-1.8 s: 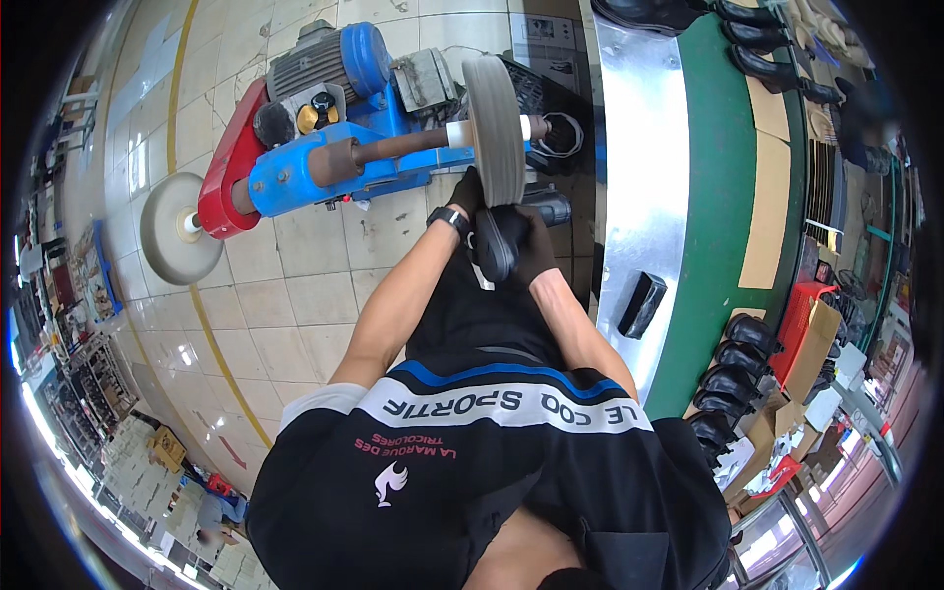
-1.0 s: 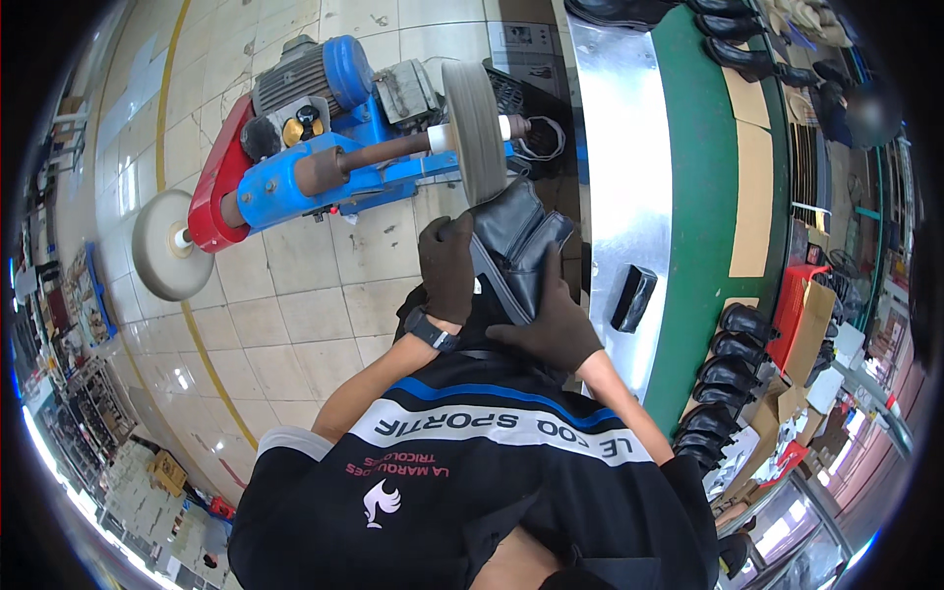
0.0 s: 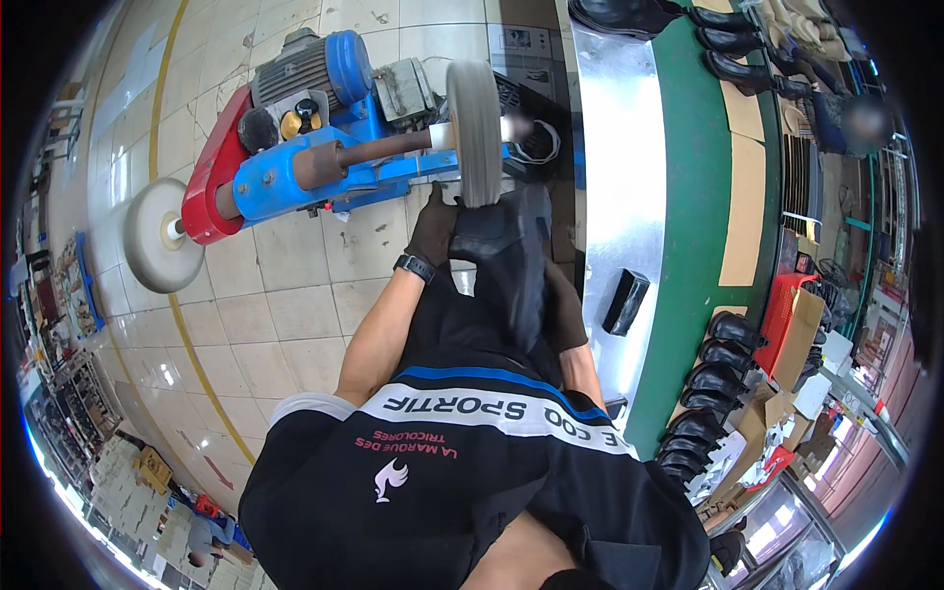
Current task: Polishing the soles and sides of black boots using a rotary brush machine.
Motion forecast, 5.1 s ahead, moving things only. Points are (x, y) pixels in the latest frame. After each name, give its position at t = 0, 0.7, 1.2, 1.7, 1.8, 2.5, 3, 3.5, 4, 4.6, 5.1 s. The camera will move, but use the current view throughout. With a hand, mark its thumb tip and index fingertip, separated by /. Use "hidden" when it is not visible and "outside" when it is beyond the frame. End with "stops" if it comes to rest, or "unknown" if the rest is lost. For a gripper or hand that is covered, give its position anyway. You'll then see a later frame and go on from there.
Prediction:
black leather ankle boot: (509, 254) (491, 259) (479, 227) (436, 216) (448, 213) (536, 255) (744, 297) (758, 302) (744, 297) stops
black leather ankle boot: (737, 72) (737, 72) (737, 72) (737, 72) (737, 72) (737, 72) (737, 72) (737, 72) (737, 72) (791, 132) (619, 226)
left hand: (450, 185)/(487, 194) (438, 209)/(467, 222) (436, 189)/(448, 194) (399, 203)/(403, 199) (409, 218)/(415, 208) (465, 270)/(479, 249) (615, 196)/(632, 184) (534, 179)/(548, 166) (536, 195)/(532, 201) (520, 211)/(525, 186) (613, 162)/(623, 144)
right hand: (550, 270)/(535, 261) (521, 283)/(531, 251) (513, 195)/(480, 199) (464, 227)/(463, 217) (471, 226)/(471, 216) (544, 273)/(544, 270) (680, 338)/(677, 320) (719, 291)/(714, 286) (690, 160)/(688, 162) (730, 86)/(730, 88) (668, 284)/(670, 280)

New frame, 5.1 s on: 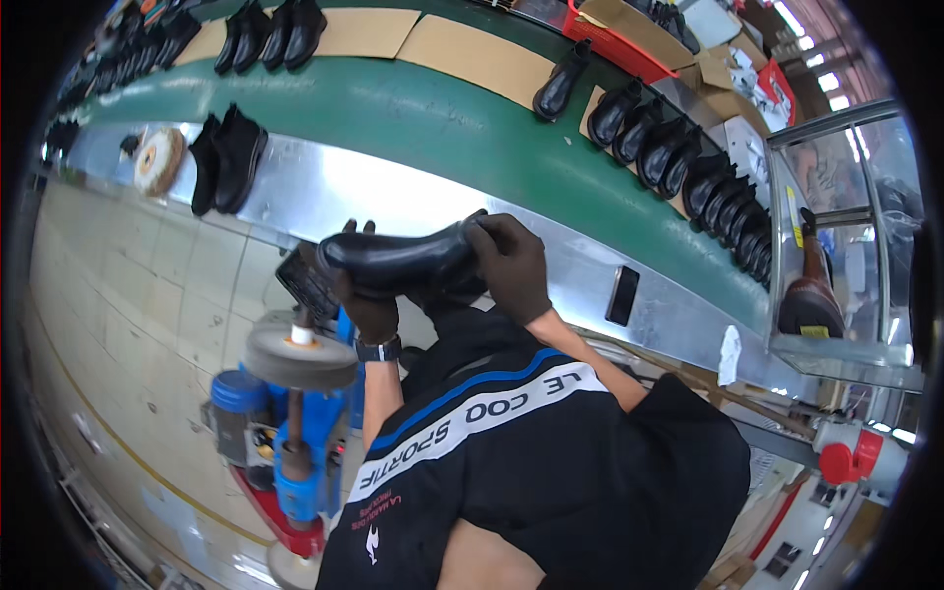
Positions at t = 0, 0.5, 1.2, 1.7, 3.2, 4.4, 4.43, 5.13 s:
black leather ankle boot: (406, 261) (452, 356) (409, 342) (421, 373) (388, 385) (443, 352) (447, 349) (439, 345)
left hand: (333, 270)/(330, 235) (385, 353)/(390, 337) (356, 339)/(355, 324) (356, 374)/(371, 349) (342, 423)/(338, 421) (324, 394)/(339, 349) (333, 389)/(352, 346) (348, 368)/(370, 329)
right hand: (472, 235)/(475, 225) (503, 369)/(491, 328) (417, 361)/(412, 363) (473, 393)/(430, 358) (392, 325)/(400, 347) (506, 353)/(477, 317) (510, 357)/(480, 322) (481, 371)/(464, 338)

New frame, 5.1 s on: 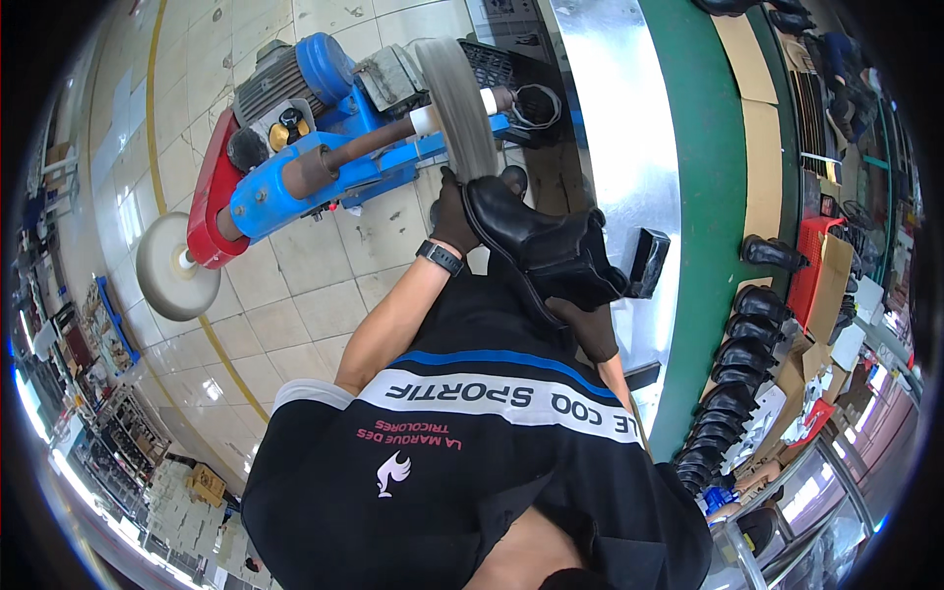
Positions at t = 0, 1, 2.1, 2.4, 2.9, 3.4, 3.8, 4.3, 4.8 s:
black leather ankle boot: (546, 251) (499, 186) (503, 225) (497, 224) (493, 233) (501, 234) (532, 257) (540, 240) (519, 238)
left hand: (448, 166)/(502, 168) (431, 147)/(416, 135) (463, 171)/(460, 158) (467, 178)/(459, 178) (452, 183)/(444, 185) (428, 209)/(442, 209) (483, 216)/(484, 201) (491, 208)/(499, 183) (473, 218)/(479, 205)
right hand: (551, 307)/(562, 270) (541, 203)/(506, 202) (490, 216)/(477, 223) (483, 214)/(474, 223) (483, 218)/(469, 229) (499, 326)/(530, 232) (552, 305)/(547, 259) (552, 266)/(565, 234) (541, 251)/(540, 228)

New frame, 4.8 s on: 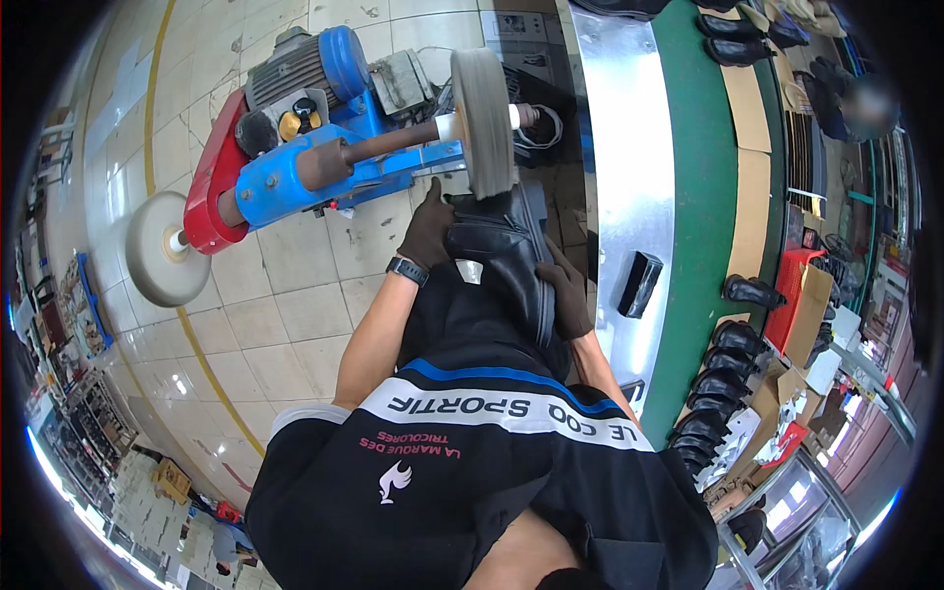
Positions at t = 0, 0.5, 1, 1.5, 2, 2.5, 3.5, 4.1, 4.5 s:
black leather ankle boot: (510, 254) (526, 244) (491, 225) (468, 218) (448, 209) (551, 250) (753, 275) stops
black leather ankle boot: (737, 52) (737, 52) (737, 52) (737, 52) (737, 52) (737, 52) (737, 52) (737, 61) (744, 134)
left hand: (474, 231)/(480, 219) (497, 212)/(499, 180) (445, 199)/(459, 195) (437, 211)/(448, 204) (417, 212)/(417, 209) (505, 248)/(510, 216) (550, 171)/(539, 186) (531, 195)/(530, 197) (677, 156)/(643, 65)
right hand: (541, 268)/(539, 245) (561, 237)/(544, 235) (521, 194)/(498, 205) (495, 191)/(474, 195) (471, 206)/(462, 203) (590, 270)/(592, 256) (709, 225)/(705, 217) (728, 54)/(731, 59) (775, 157)/(763, 158)

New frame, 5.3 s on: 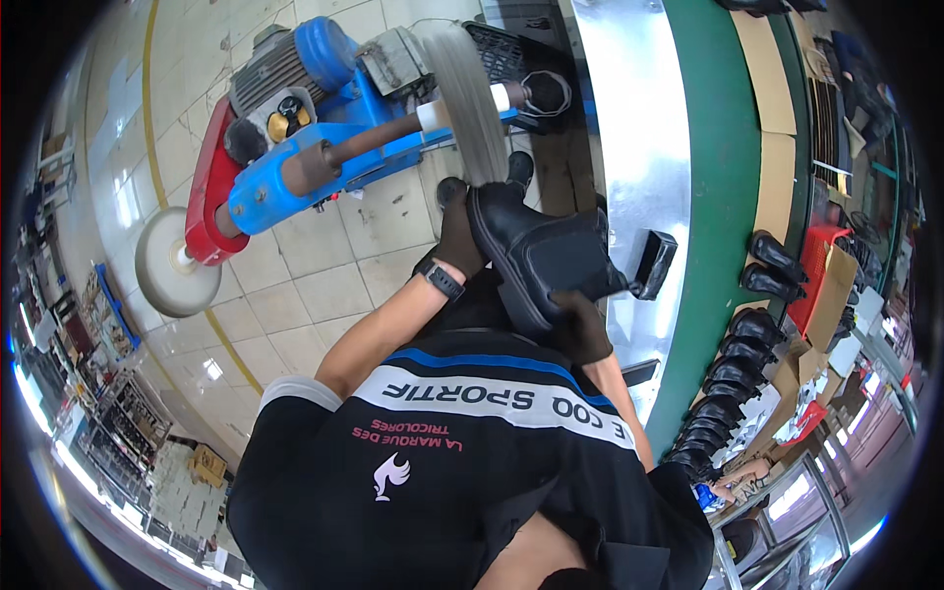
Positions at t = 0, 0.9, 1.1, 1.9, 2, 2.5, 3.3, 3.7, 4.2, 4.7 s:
black leather ankle boot: (546, 258) (493, 196) (518, 233) (529, 226) (511, 204) (529, 242) (474, 233) (531, 202) (482, 213) (484, 228)
left hand: (469, 180)/(504, 188) (458, 159)/(465, 155) (459, 182)/(491, 181) (468, 174)/(499, 170) (468, 159)/(492, 164) (484, 188)/(504, 175) (486, 175)/(507, 174) (478, 173)/(479, 158) (409, 173)/(412, 176) (570, 177)/(563, 170)
right hand: (547, 319)/(547, 292) (488, 202)/(474, 199) (509, 281)/(508, 259) (527, 268)/(522, 246) (509, 241)/(507, 218) (539, 292)/(541, 259) (502, 263)/(488, 219) (545, 222)/(537, 219) (536, 203)/(515, 207) (447, 276)/(456, 211)

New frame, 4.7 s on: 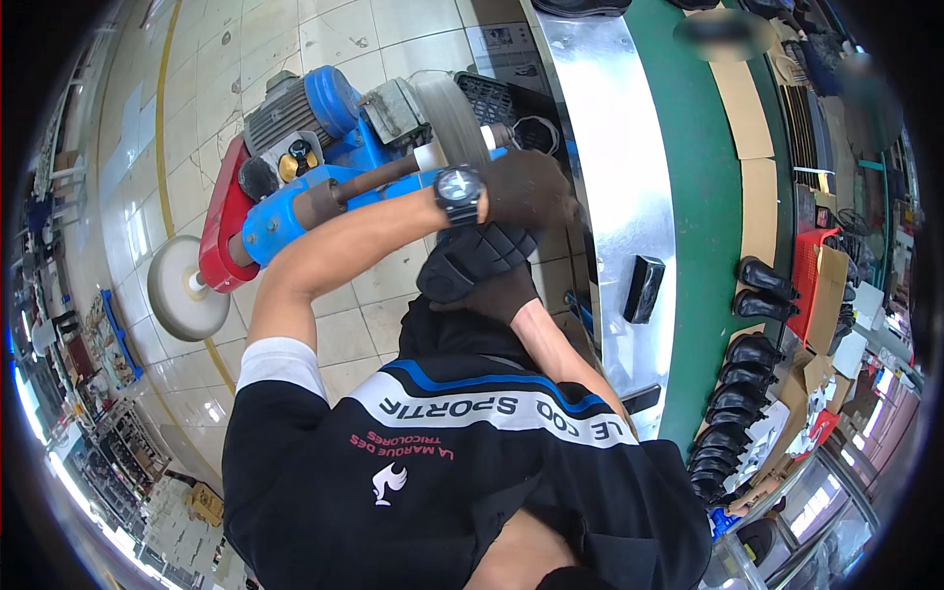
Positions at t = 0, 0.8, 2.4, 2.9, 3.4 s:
black leather ankle boot: (479, 258) (497, 252) (503, 276) (528, 253) (527, 253)
left hand: (557, 209)/(551, 204) (461, 203)/(481, 204) (462, 230)/(478, 217) (482, 230)/(489, 217) (468, 219)/(485, 215)
right hand: (445, 307)/(453, 246) (493, 234)/(479, 236) (525, 321)/(530, 265) (570, 276)/(544, 270) (551, 279)/(561, 245)

